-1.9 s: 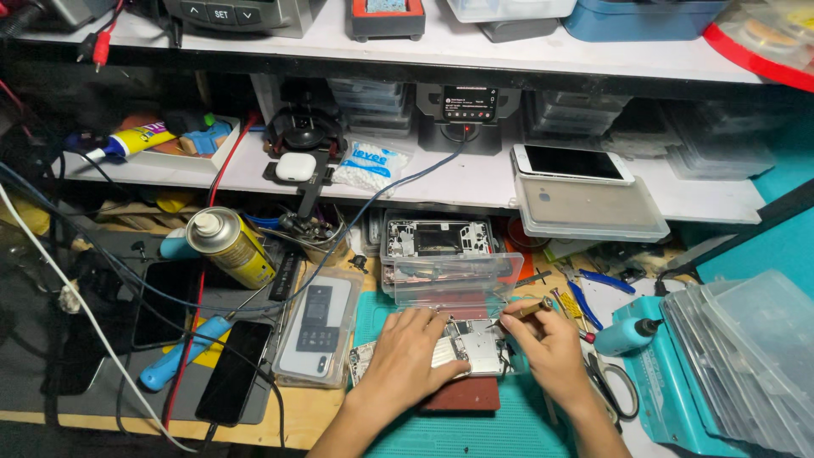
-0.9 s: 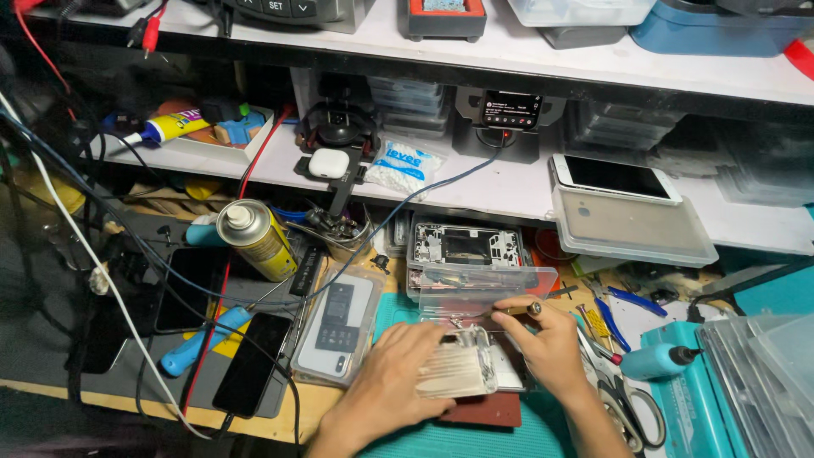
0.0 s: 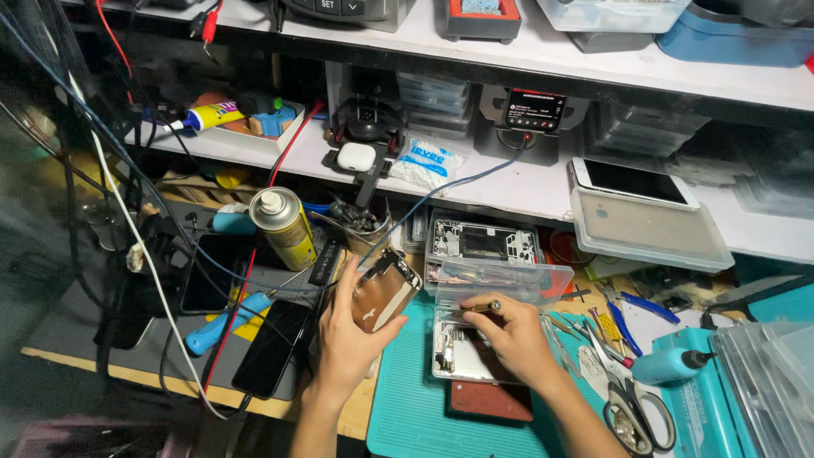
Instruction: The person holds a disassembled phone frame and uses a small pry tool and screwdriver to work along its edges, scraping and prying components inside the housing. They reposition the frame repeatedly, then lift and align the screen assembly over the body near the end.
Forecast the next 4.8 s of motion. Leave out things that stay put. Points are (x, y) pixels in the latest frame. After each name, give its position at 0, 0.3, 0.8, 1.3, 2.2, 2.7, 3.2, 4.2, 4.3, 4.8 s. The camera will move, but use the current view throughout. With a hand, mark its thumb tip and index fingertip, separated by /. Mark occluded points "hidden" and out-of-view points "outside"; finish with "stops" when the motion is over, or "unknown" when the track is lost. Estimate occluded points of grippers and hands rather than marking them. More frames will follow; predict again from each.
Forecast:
metal phone back housing: (379, 294) (378, 294) (386, 301) (451, 351) (452, 353) (405, 325) (403, 324) (408, 322) stops
brass-colored screwdriver: (483, 307) (481, 307) (509, 306) (579, 315) (574, 323) (566, 315) (549, 301) (552, 302) (553, 302) (524, 319)
left hand: (403, 320)/(353, 256) (402, 320)/(352, 258) (409, 328)/(363, 260) (463, 390)/(463, 306) (463, 390)/(469, 308) (418, 359)/(401, 279) (415, 358)/(396, 279) (425, 357)/(405, 277) stops
right hand: (470, 316)/(465, 305) (468, 317)/(464, 306) (496, 315)/(491, 303) (574, 317)/(571, 303) (572, 326)/(567, 315) (559, 320)/(554, 313) (542, 305)/(541, 299) (542, 305)/(543, 303) (542, 304)/(541, 303) (517, 325)/(519, 316)

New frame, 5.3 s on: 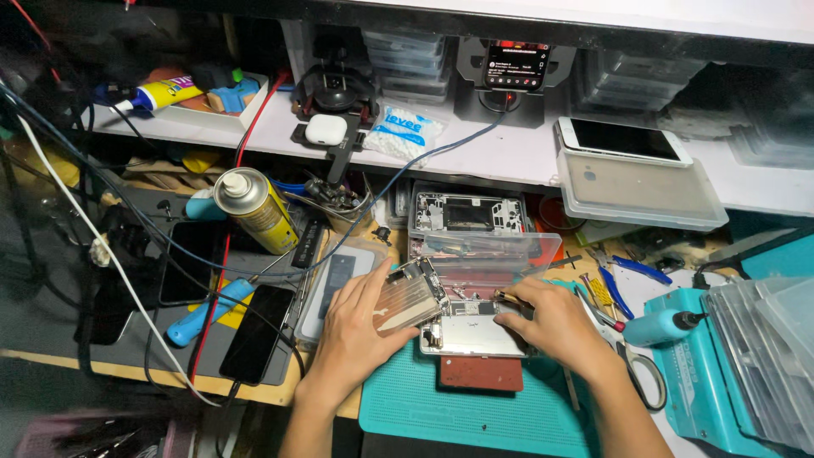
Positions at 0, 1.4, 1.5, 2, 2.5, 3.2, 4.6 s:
brass-colored screwdriver: (513, 300) (494, 296) (506, 285) (510, 274) (510, 270) (501, 307) (522, 288)
white phone screen assembly: (477, 332) (477, 332) (477, 332) (477, 332) (477, 332) (476, 327) (475, 283)
phone logic board: (473, 307) (469, 292) (474, 283) (480, 274) (480, 266) (473, 274) (473, 274)
right hand: (499, 318)/(511, 299) (495, 301)/(497, 294) (504, 293)/(506, 285) (506, 281)/(510, 275) (507, 276)/(509, 267) (488, 318)/(491, 293) (507, 298)/(514, 289)

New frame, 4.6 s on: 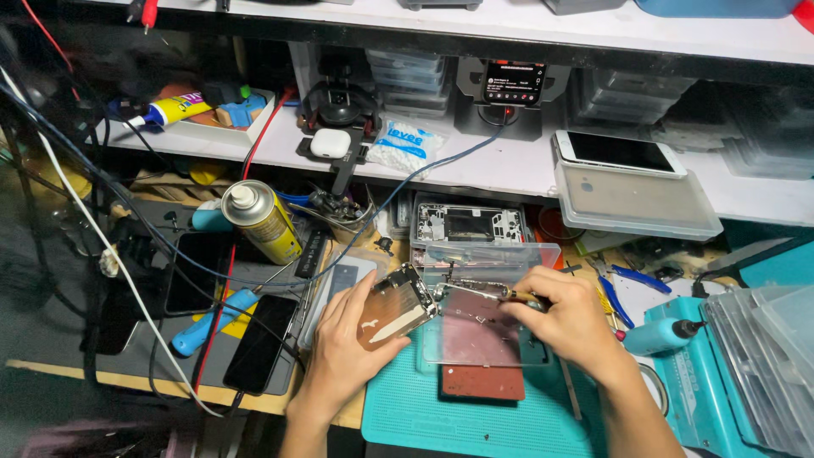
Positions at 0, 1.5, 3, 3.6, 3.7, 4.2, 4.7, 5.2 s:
metal phone back housing: (389, 309) (440, 331) stops
brass-colored screwdriver: (523, 298) (559, 310) (565, 326) (564, 330) stops
left hand: (403, 342)/(371, 271) (451, 368)/(439, 293) (506, 350)/(500, 331) (499, 341)/(496, 332) stops
right hand: (508, 308)/(515, 299) (550, 300)/(532, 321) (589, 315)/(559, 320) (586, 320)/(560, 325) (585, 319)/(560, 324) (584, 322)/(558, 326) (581, 320)/(555, 325) (542, 334)/(548, 319)

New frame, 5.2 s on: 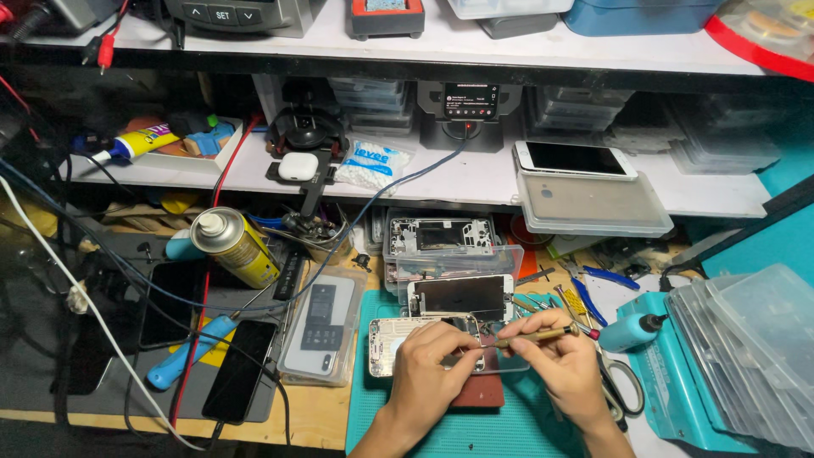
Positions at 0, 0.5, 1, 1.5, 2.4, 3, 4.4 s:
brass-colored screwdriver: (534, 336) (535, 328) (533, 315) (503, 299) (496, 303) (498, 302) (481, 301)
left hand: (476, 351)/(473, 346) (482, 355)/(477, 352) (476, 369)/(461, 317) (463, 379)/(447, 312) (460, 382)/(445, 316) (460, 379)/(447, 316) (464, 376)/(460, 332)
right hand: (520, 341)/(524, 327) (516, 343)/(550, 288) (519, 326)/(547, 280) (494, 310)/(509, 262) (487, 315)/(495, 268) (484, 309)/(493, 267) (481, 308)/(477, 271)

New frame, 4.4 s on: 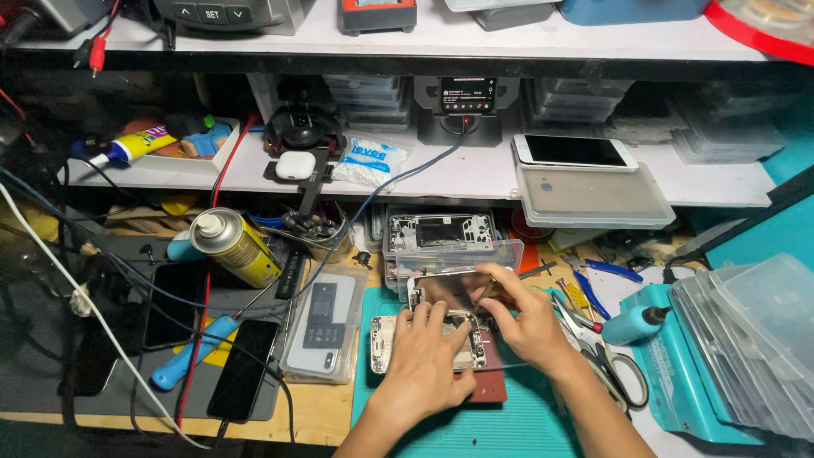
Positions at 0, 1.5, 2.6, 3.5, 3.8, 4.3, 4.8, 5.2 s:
metal phone back housing: (427, 343) (427, 343) (425, 330) (426, 308) (384, 299) (373, 300) (390, 304) (414, 312)
brass-colored screwdriver: (483, 294) (488, 304) (513, 272) (507, 284) (527, 303) (526, 311) (526, 306) (500, 299)
left hand: (469, 368)/(464, 325) (471, 325)/(467, 319) (379, 325)/(375, 296) (442, 326)/(457, 321) (396, 315)/(415, 301) (404, 316)/(421, 302) (418, 323)/(433, 312) (438, 335)/(454, 325)
right hand: (484, 300)/(479, 264) (500, 313)/(504, 273) (508, 287)/(501, 280) (492, 297)/(480, 298) (537, 283)/(510, 298) (510, 327)/(506, 318) (516, 312)/(507, 313) (478, 310)/(477, 310)

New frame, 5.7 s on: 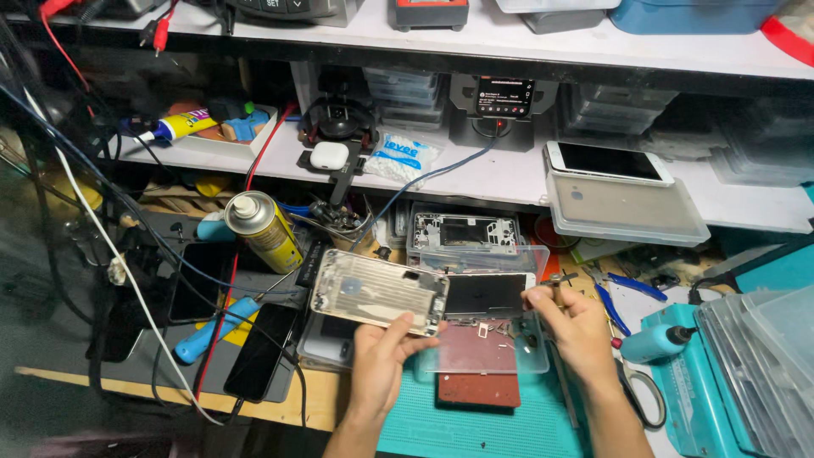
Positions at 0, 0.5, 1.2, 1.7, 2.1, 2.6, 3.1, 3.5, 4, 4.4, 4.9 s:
metal phone back housing: (379, 293) (347, 292) (359, 296) (360, 298) (365, 297) (365, 298) (358, 295) (377, 296) (386, 298) (437, 310) (467, 323)
brass-colored screwdriver: (557, 293) (545, 325) (536, 321) (523, 304) (509, 295) (514, 291) (510, 335) (506, 301) (498, 299) (541, 310) (498, 334)
white phone screen assembly: (481, 294) (481, 294) (481, 294) (480, 295) (479, 296) (472, 297) (478, 340) (488, 342) (488, 342) (488, 342) hidden
phone logic board: hidden hidden hidden hidden hidden (472, 287) (472, 287) (471, 292) (474, 294) (521, 293) (467, 311)
left hand: (408, 313)/(425, 304) (376, 309)/(391, 296) (387, 315)/(397, 304) (387, 318)/(395, 306) (392, 320)/(402, 307) (392, 320)/(401, 310) (385, 316)/(393, 302) (406, 319)/(411, 304) (391, 308)/(401, 298) (441, 318)/(435, 300) (452, 315)/(465, 306)
right hand: (536, 296)/(527, 296) (528, 338)/(538, 334) (520, 333)/(529, 332) (508, 316)/(513, 282) (503, 311)/(511, 270) (510, 312)/(523, 294) (516, 363)/(509, 331) (496, 313)/(497, 286) (497, 305)/(503, 296) (524, 316)/(539, 314) (489, 336)/(500, 324)

